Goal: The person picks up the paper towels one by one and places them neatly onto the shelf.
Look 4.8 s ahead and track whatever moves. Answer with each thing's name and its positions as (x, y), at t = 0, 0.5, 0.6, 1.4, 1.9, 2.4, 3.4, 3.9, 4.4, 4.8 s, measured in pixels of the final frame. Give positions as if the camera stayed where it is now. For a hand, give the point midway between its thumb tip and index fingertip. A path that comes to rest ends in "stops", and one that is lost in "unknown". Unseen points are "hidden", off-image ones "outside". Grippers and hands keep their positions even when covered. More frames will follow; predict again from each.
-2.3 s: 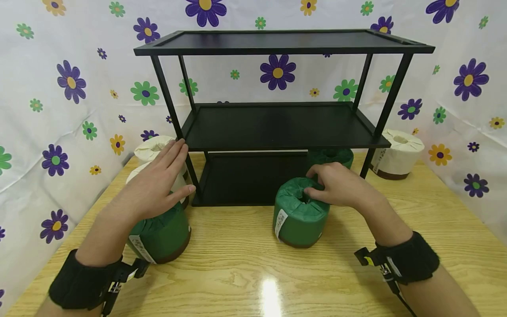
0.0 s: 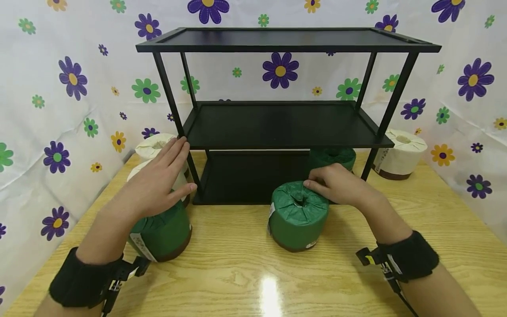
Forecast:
right hand: (297, 186) (305, 191) (308, 193) (296, 187) (303, 193) (292, 190) (285, 189) (288, 201) (291, 226) (292, 228)

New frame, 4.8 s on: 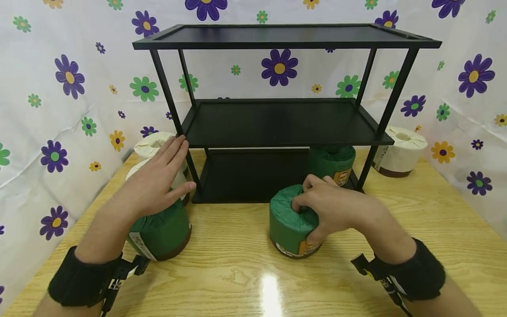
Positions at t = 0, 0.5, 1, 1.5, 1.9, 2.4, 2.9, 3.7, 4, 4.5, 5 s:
green-wrapped paper roll: (298, 220) (297, 216) (295, 194) (292, 185) (291, 180) (292, 179) (288, 169) stops
right hand: (292, 226) (289, 216) (288, 196) (283, 186) (286, 178) (284, 188) (282, 189) (317, 150) (324, 133) (315, 145) (317, 146)

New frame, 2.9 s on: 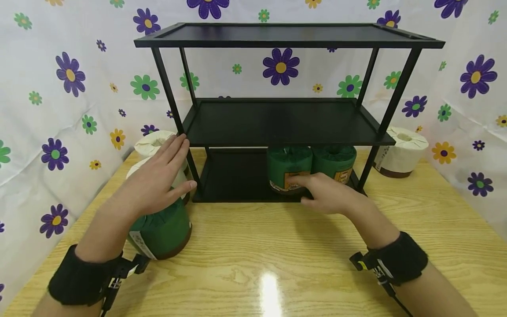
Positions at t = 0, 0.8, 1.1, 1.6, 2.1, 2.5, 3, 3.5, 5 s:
green-wrapped paper roll: (159, 225) (159, 225) (159, 225) (159, 225) (159, 225) (158, 224) (159, 224) (181, 222) (224, 218)
right hand: (283, 188) (318, 150) (326, 133) (317, 145) stops

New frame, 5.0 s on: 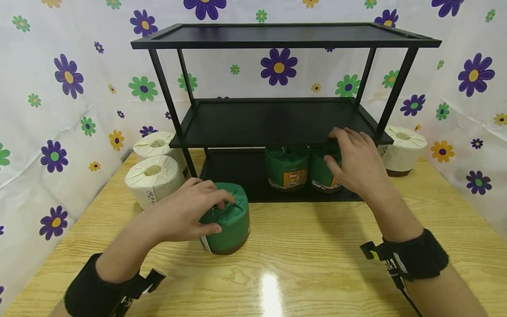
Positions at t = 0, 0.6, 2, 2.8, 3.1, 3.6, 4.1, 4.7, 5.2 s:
left hand: (222, 213) (218, 213) (230, 210) (222, 223) (226, 220) (218, 218) (216, 215) (211, 213) (208, 215)

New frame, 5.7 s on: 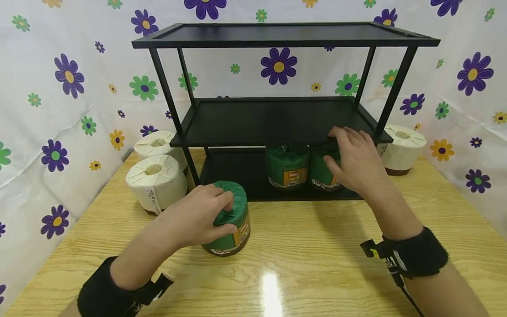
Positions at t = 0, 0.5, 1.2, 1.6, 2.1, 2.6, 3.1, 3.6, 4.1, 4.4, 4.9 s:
green-wrapped paper roll: (224, 218) (225, 217) (224, 215) (223, 215) (225, 213) (223, 194) (219, 181) stops
left hand: (224, 219) (222, 216) (218, 213) (222, 216) (222, 215) (216, 202) (212, 195) (212, 194) (211, 186) (209, 181) (210, 191)

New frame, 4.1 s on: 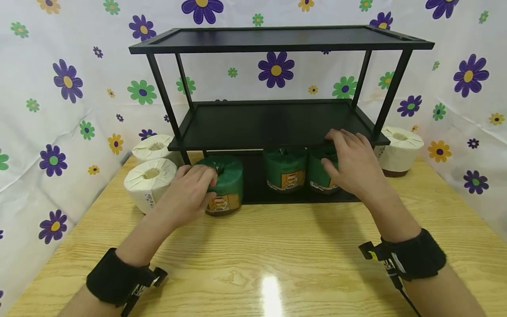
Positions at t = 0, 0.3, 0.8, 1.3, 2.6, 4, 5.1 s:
green-wrapped paper roll: (219, 185) (219, 183) (220, 181) (219, 182) (231, 174) stops
cream-wrapped paper roll with brown base: (154, 188) (154, 188) (154, 188) (154, 188) (159, 191) (157, 206) (179, 209)
left hand: (209, 189) (207, 184) (208, 194) (211, 200) (173, 179) (168, 190) (179, 196)

